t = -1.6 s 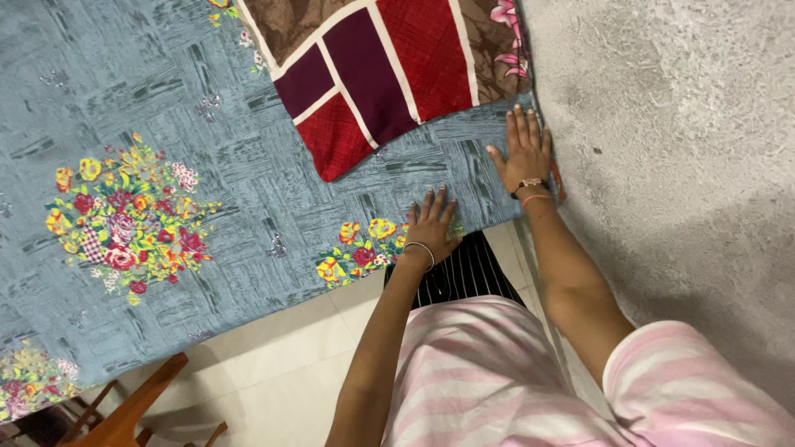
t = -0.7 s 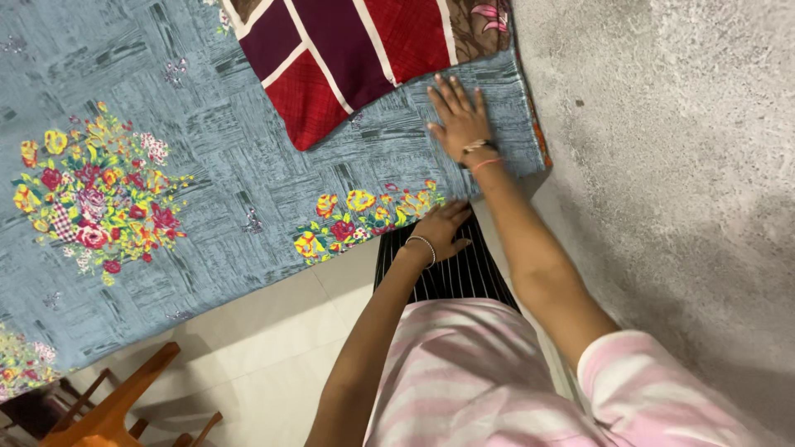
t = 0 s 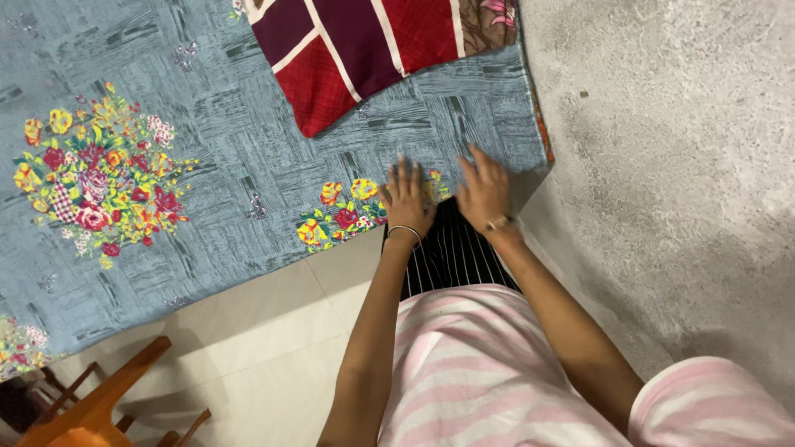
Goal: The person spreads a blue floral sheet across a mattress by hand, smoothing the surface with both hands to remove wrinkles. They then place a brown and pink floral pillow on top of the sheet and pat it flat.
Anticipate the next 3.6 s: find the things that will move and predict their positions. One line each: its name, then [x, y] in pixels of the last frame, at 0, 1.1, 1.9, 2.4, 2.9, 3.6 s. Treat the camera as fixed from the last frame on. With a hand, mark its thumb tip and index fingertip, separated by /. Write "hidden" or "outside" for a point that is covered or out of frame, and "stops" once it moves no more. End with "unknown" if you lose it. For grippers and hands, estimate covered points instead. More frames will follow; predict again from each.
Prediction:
left hand: [433, 200]/[414, 161] [313, 230]/[277, 195] [218, 250]/[187, 227] [185, 241]/[150, 227] [170, 163]/[144, 142] outside
right hand: [462, 185]/[463, 166] [451, 177]/[482, 155] [258, 212]/[249, 184] [225, 248]/[211, 230] [201, 192]/[187, 167] outside

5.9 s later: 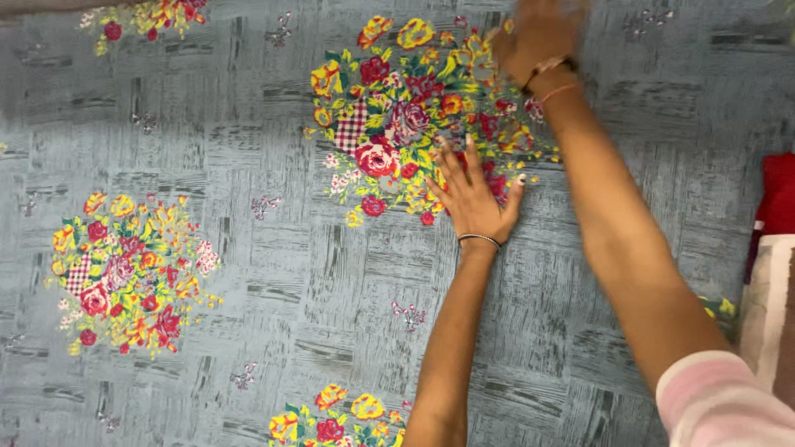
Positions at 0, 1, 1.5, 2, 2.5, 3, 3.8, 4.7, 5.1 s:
left hand: [521, 179]/[462, 140] [425, 347]/[382, 319] [423, 351]/[377, 321] [427, 361]/[387, 329] outside/[317, 412] [335, 446]/[314, 415] outside outside outside
right hand: [490, 38]/outside [447, 262]/[426, 232] [428, 330]/[409, 308] [408, 363]/[382, 333] [396, 412]/[383, 378] [442, 359]/[462, 338] outside outside outside

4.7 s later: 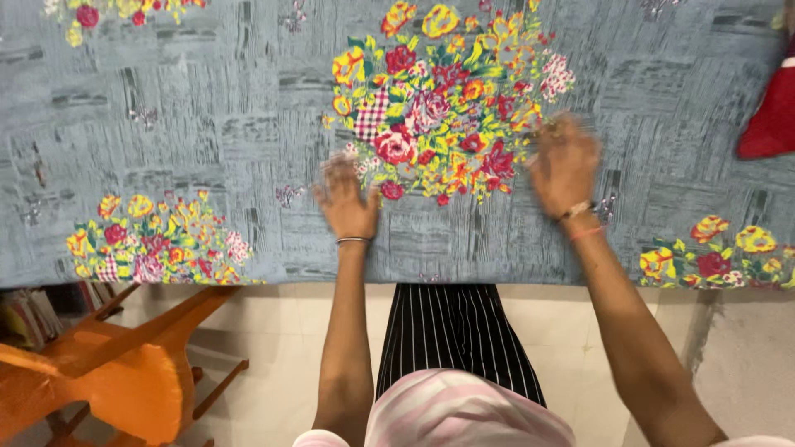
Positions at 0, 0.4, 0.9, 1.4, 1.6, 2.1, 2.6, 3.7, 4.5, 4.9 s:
left hand: [376, 187]/[345, 160] [458, 200]/[452, 168] [423, 222]/[422, 190] [312, 205]/[290, 178] [309, 215]/[299, 184] [234, 217]/[210, 188] [240, 210]/[225, 183] [259, 91]/[254, 52] outside outside
right hand: [531, 163]/[543, 139] [450, 298]/[441, 279] [408, 299]/[403, 273] [420, 195]/[435, 165] [344, 241]/[336, 206] [290, 219]/[291, 184] [441, 133]/[471, 125] [236, 161]/[234, 137] [300, 34]/outside [228, 23]/outside

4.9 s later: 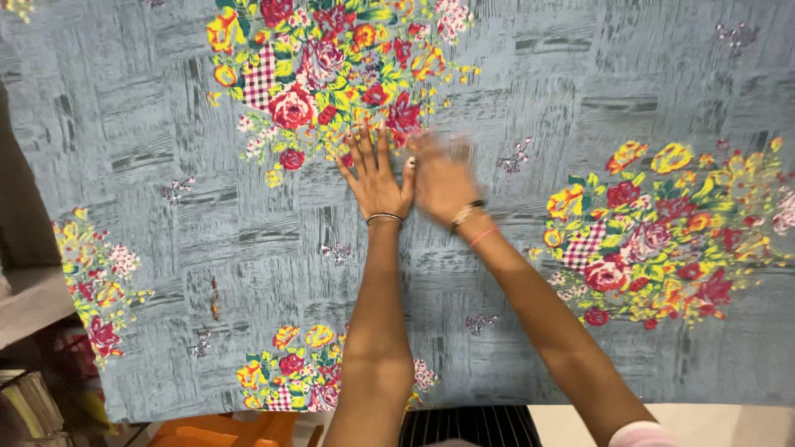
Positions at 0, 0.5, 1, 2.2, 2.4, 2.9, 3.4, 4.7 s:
left hand: [410, 159]/[377, 123] [406, 160]/[375, 127] [413, 158]/[378, 127] [315, 265]/[292, 238] [308, 275]/[287, 247] [311, 294]/[290, 267] [367, 395]/[368, 365] [160, 402]/[129, 388]
right hand: [418, 175]/[415, 141] [544, 21]/outside [448, 13]/outside [368, 271]/[357, 239] [390, 310]/[380, 278] [347, 397]/[336, 369] [316, 425]/[315, 399] [210, 421]/[193, 397]

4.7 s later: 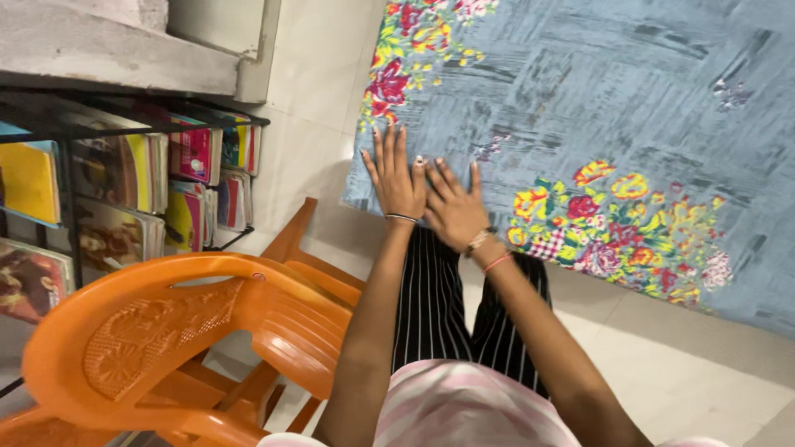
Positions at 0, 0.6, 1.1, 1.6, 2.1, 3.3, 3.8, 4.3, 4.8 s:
left hand: [421, 159]/[399, 127] [411, 134]/[390, 95] [412, 79]/[382, 39] outside outside outside outside outside [446, 101]/[419, 65]
right hand: [430, 212]/[428, 178] [362, 192]/[368, 151] [708, 116]/[757, 116] [592, 55]/[606, 26] [483, 9]/outside outside outside outside [485, 52]/[480, 9]

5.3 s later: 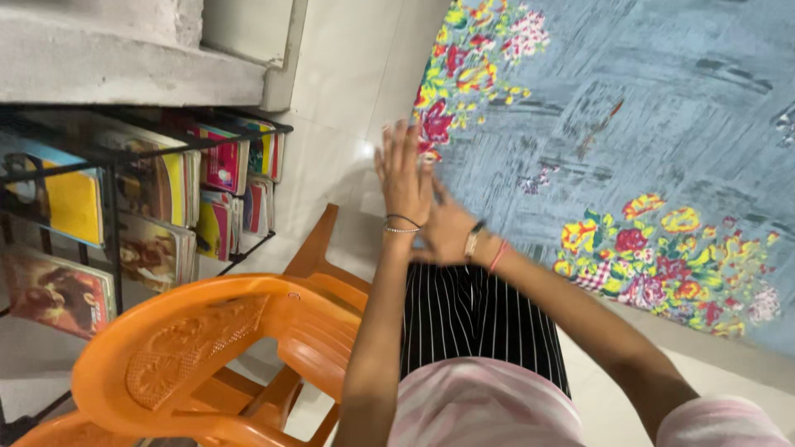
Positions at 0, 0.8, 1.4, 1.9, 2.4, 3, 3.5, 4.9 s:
left hand: [428, 157]/[412, 123] [402, 235]/[377, 234] [411, 213]/[401, 212] [409, 223]/[393, 214] [419, 217]/[410, 195] [428, 209]/[412, 181] [452, 223]/[451, 191] [497, 233]/[508, 201]
right hand: [412, 253]/[402, 215] [423, 290]/[420, 262] [510, 242]/[496, 242] [520, 245]/[509, 246] [414, 251]/[414, 211] [567, 150]/[610, 122] [482, 263]/[470, 237] [564, 263]/[569, 224]

